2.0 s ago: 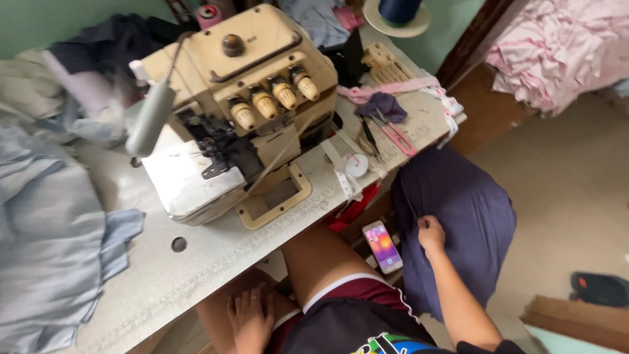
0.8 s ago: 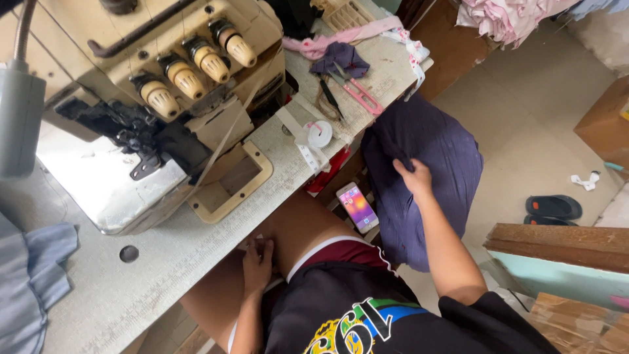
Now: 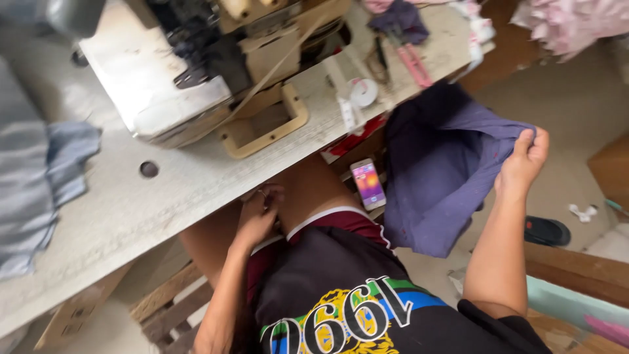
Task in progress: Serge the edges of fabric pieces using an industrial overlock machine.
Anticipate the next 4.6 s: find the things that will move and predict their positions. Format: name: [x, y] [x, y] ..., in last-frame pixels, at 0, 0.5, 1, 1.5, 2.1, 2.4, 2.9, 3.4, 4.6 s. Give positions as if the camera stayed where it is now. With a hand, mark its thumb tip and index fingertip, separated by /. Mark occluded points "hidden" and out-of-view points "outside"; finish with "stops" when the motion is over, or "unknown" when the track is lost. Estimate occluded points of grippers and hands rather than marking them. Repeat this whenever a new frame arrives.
purple fabric piece with red print: [457, 177] [479, 185] [421, 215] [402, 215] [359, 216] [366, 221] [309, 238] [206, 254] [338, 189]
purple fabric piece with red print: hidden hidden hidden hidden hidden hidden hidden [476, 186] [437, 194]
left hand: [278, 199]/[285, 194] [389, 235]/[387, 187] [361, 204]/[361, 219] [333, 218]/[329, 220] [344, 242]/[341, 248] [314, 222]/[318, 226] [185, 236]/[201, 224] [222, 242]/[213, 214] [291, 223]/[284, 216]
right hand: [530, 132]/[525, 131] [610, 152]/[603, 148] [528, 165]/[535, 155] [453, 230]/[460, 197] [418, 207]/[417, 203] [469, 220]/[462, 220] unknown

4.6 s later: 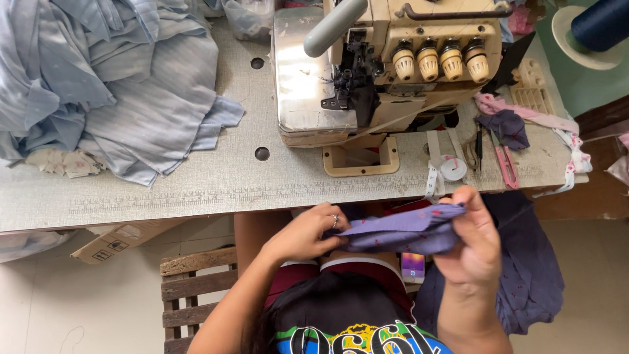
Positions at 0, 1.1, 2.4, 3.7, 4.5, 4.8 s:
purple fabric piece with red print: [403, 231] [227, 258] [327, 236] [317, 236] [210, 247] [306, 245]
left hand: [348, 242]/[344, 234] [110, 250]/[108, 268] [333, 226]/[334, 215] [336, 215]/[336, 200] [212, 185]/[205, 165] [386, 150]/[382, 144]
right hand: [454, 215]/[460, 204] [434, 204]/[437, 196] [343, 231]/[351, 209] [344, 220]/[335, 210] [459, 188]/[444, 164] [401, 209]/[395, 164]

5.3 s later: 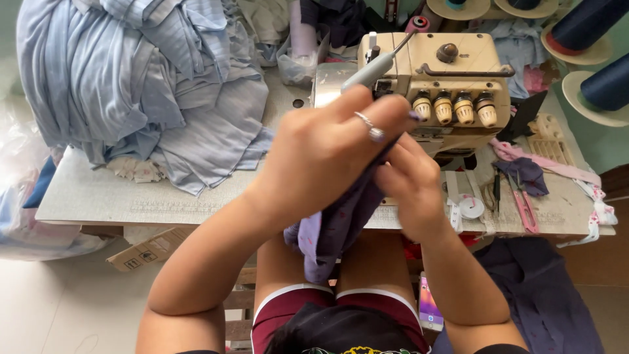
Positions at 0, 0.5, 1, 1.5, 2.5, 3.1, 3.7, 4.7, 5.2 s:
purple fabric piece with red print: [334, 221] [328, 234] [281, 191] [318, 214] [283, 229] [371, 222] [414, 219] [406, 214] [262, 191]
left hand: [380, 123]/[391, 123] [372, 162]/[378, 161] [259, 111]/[237, 117] [341, 160]/[334, 155] [144, 180]/[129, 180] [245, 163]/[243, 156] [275, 149]/[271, 143] [234, 163]/[232, 160] [245, 78]/[249, 77]
right hand: [391, 165]/[378, 176] [352, 179]/[371, 197] [364, 221]/[356, 224] [364, 234]/[354, 225] [413, 239]/[420, 242] [478, 227]/[494, 228] [597, 191]/[596, 185] [601, 161]/outside [389, 247]/[396, 222]

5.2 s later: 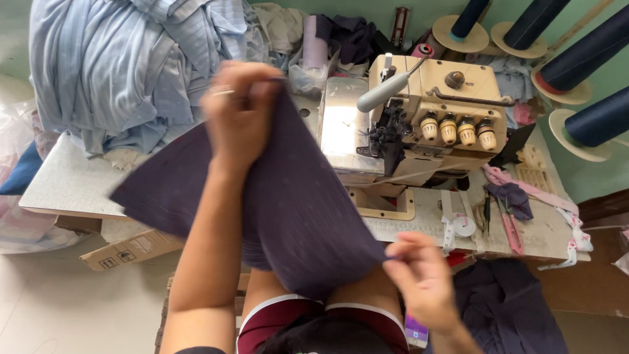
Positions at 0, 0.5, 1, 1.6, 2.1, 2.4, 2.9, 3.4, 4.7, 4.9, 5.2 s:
purple fabric piece with red print: [270, 202] [297, 219] [292, 226] [297, 220] [302, 220] [303, 220] [313, 213] [323, 203] [291, 191] [287, 187] [296, 234]
left hand: [266, 90]/[271, 89] [350, 148]/[345, 140] [363, 190]/[369, 175] [373, 181]/[364, 169] [376, 186]/[366, 169] [377, 188]/[364, 162] [384, 187]/[362, 146] [376, 193]/[358, 134] [325, 140]/[335, 138] [308, 124]/[316, 123] [312, 302]/[309, 276]
right hand: [389, 266]/[397, 241] [349, 287]/[349, 277] [349, 330]/[360, 332] [355, 321]/[362, 322] [356, 322]/[363, 325] [354, 324]/[360, 326] [360, 311]/[362, 312] [367, 278]/[375, 258] [367, 193]/[364, 184] [360, 205]/[363, 200] [340, 231]/[338, 221]

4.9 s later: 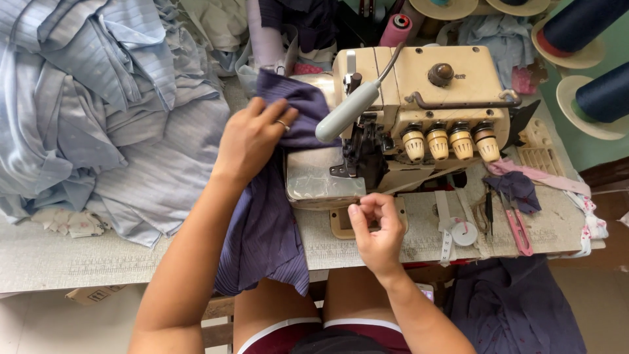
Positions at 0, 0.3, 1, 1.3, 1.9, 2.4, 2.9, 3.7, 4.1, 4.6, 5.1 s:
purple fabric piece with red print: [267, 197] [285, 248] [381, 275] [366, 282] [329, 340] [318, 339] [341, 339] [335, 352] [327, 348] [312, 317] [312, 321]
left hand: [279, 121]/[288, 117] [312, 320]/[307, 288] [312, 291]/[312, 285] [241, 276]/[257, 265] [266, 318]/[255, 333] [267, 316]/[264, 309] [295, 326]/[293, 318] [306, 334]/[303, 330] [282, 310]/[273, 315] [172, 305]/[133, 321] [111, 265]/[72, 290]
right hand: [352, 206]/[354, 199] [332, 240]/[330, 225] [434, 283]/[436, 249] [490, 274]/[472, 269] [354, 312]/[362, 312] [270, 314]/[266, 297] [301, 319]/[304, 307] [313, 338]/[323, 340] [339, 343]/[350, 334] [415, 294]/[415, 289] [436, 307]/[438, 308]

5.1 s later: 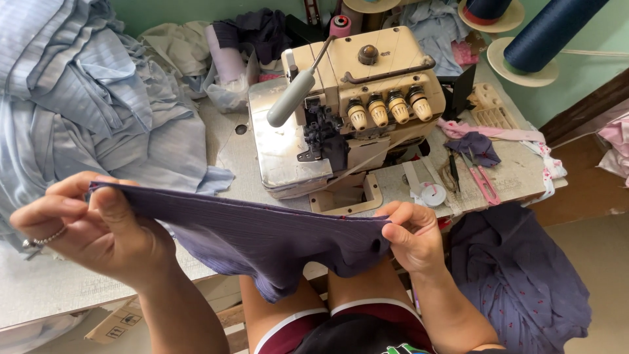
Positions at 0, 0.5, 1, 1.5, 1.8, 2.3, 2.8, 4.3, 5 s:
purple fabric piece with red print: [270, 236] [280, 213] [283, 216] [271, 227] [271, 227] [288, 215] [279, 203] [346, 236] [226, 210]
left hand: [102, 184]/[78, 210] [210, 113]/[190, 114] [293, 126]/[284, 138] [330, 174]/[326, 162] [334, 180]/[325, 166] [312, 255]/[317, 244] [273, 200]/[288, 189] [335, 221]/[327, 212] [238, 189]/[218, 179]
right hand: [387, 229]/[390, 230] [383, 222]/[397, 221] [355, 277]/[361, 275] [370, 322]/[368, 320] [355, 314]/[364, 317] [391, 295]/[395, 289] [353, 244]/[344, 238] [349, 197]/[344, 198] [316, 219]/[311, 203]

